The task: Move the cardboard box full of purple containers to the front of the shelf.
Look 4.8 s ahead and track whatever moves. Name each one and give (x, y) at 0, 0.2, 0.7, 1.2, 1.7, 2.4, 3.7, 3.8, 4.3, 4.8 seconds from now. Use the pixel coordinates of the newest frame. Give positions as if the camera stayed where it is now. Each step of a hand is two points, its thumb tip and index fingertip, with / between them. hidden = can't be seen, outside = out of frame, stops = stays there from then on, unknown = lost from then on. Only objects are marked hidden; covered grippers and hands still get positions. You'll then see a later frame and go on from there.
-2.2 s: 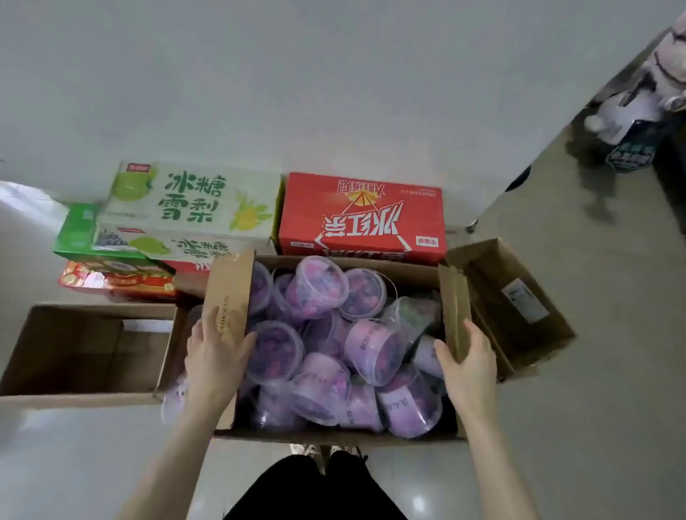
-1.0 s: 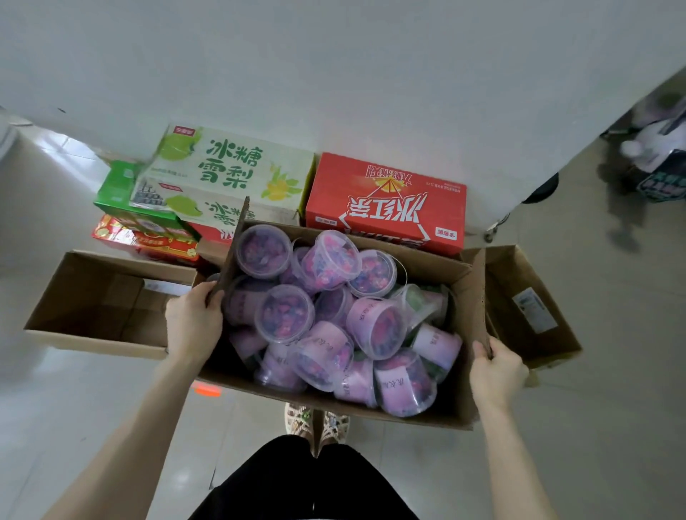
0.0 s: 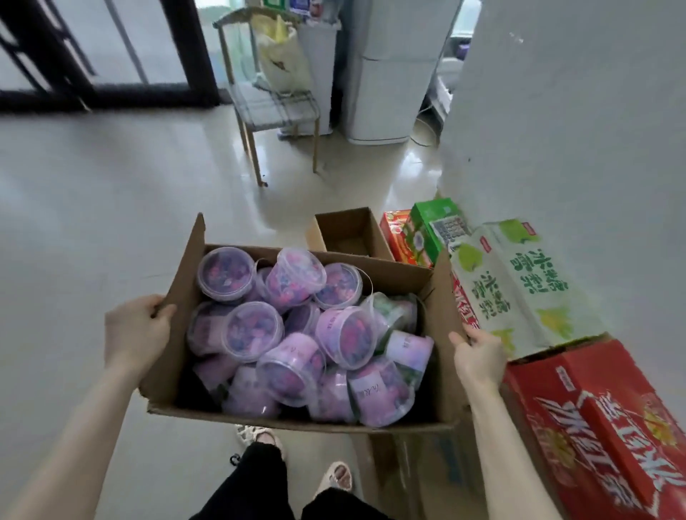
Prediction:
open cardboard box of tubs: (309, 338) (220, 306) outside outside outside outside outside outside outside outside
left hand: (170, 305)/(167, 312) (60, 304)/(58, 321) outside outside outside outside outside outside outside outside
right hand: (451, 333)/(462, 326) (359, 270)/(370, 263) (118, 172)/(129, 168) outside outside outside outside outside outside outside

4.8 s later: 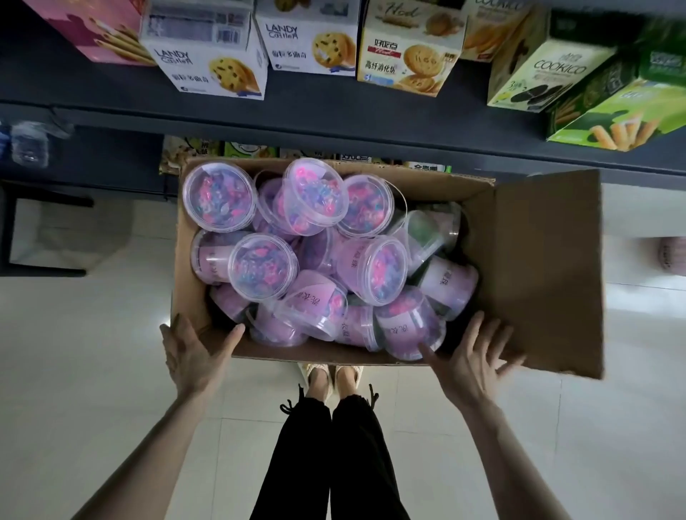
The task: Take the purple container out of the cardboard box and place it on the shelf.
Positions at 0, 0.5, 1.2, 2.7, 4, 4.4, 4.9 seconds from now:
purple lidded tub: (409, 324) (406, 317) (408, 340) hidden hidden hidden hidden
left hand: (241, 325)/(182, 313) (339, 295)/(291, 282) (313, 302)/(287, 307) unknown
right hand: (418, 338)/(479, 315) (371, 332)/(430, 300) (387, 333)/(426, 314) unknown

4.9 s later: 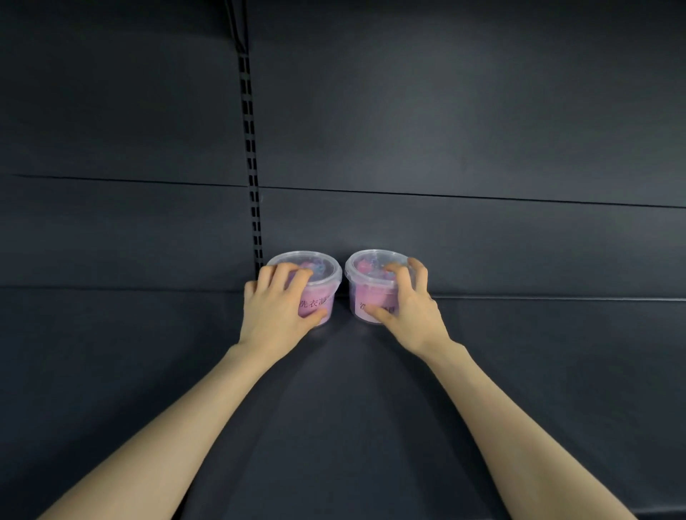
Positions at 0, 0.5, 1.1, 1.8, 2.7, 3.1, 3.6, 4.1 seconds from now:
purple lidded tub: (305, 287) (303, 285) (288, 289) stops
left hand: (321, 319)/(306, 276) (321, 317)/(314, 276) outside outside outside outside outside outside
right hand: (367, 306)/(385, 267) (412, 303)/(416, 264) outside outside outside outside outside outside

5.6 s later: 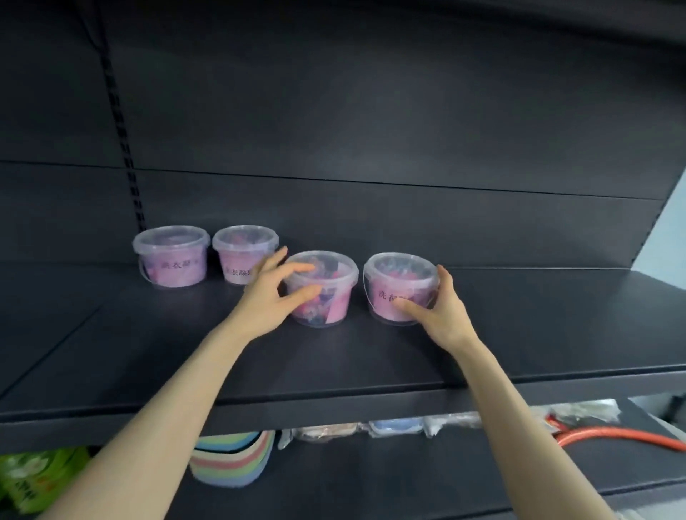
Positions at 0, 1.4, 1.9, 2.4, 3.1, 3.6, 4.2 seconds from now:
purple lidded tub: (320, 287) (321, 259) stops
purple lidded tub: (400, 287) (385, 259) stops
left hand: (317, 290)/(316, 268) (323, 282)/(313, 248) (382, 315)/(372, 308) outside outside outside outside
right hand: (395, 301)/(433, 263) (386, 276)/(390, 245) (457, 317)/(453, 311) outside outside outside outside

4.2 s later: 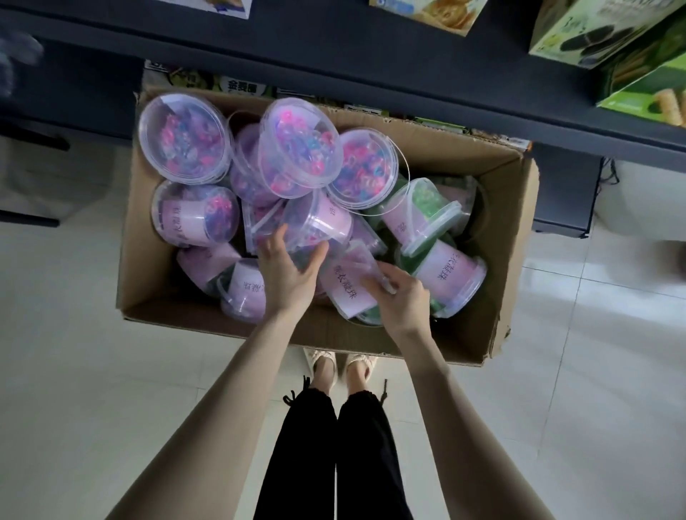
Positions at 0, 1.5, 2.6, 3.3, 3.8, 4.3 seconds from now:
purple lidded tub: (298, 147) (349, 375) hidden hidden hidden hidden
purple lidded tub: (363, 168) (496, 303) hidden hidden hidden hidden
purple lidded tub: (318, 222) (348, 178) stops
left hand: (325, 240)/(290, 222) (315, 358)/(300, 318) unknown
right hand: (361, 276)/(369, 266) (554, 314)/(558, 347) unknown

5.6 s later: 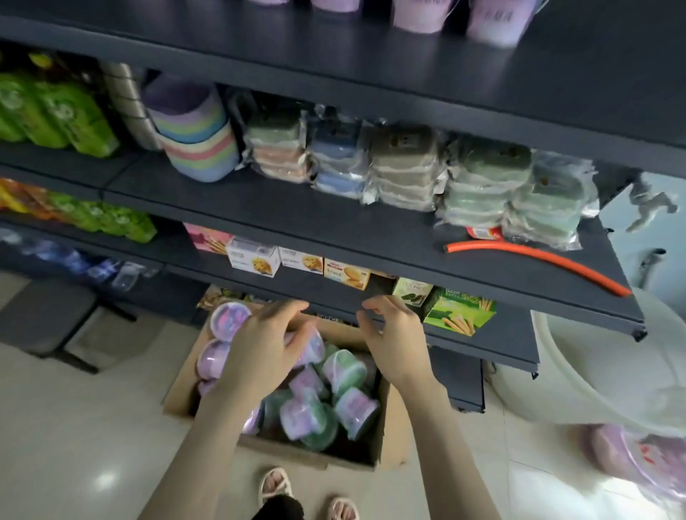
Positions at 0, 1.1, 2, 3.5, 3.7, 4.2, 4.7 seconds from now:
purple lidded tub: (230, 321) (226, 312) (233, 344) (226, 333) (251, 347) (622, 347) outside
purple lidded tub: (308, 346) (308, 346) (308, 346) (298, 353) (336, 360) (680, 327) outside
left hand: (307, 324)/(305, 311) (220, 326)/(216, 325) (228, 339)/(231, 337) (235, 325)/(234, 318) (262, 333)/(255, 327) (616, 335)/(545, 265) outside
right hand: (363, 311)/(361, 303) (241, 330)/(243, 332) (263, 342)/(257, 341) (285, 345)/(304, 348) (328, 362)/(339, 358) outside outside

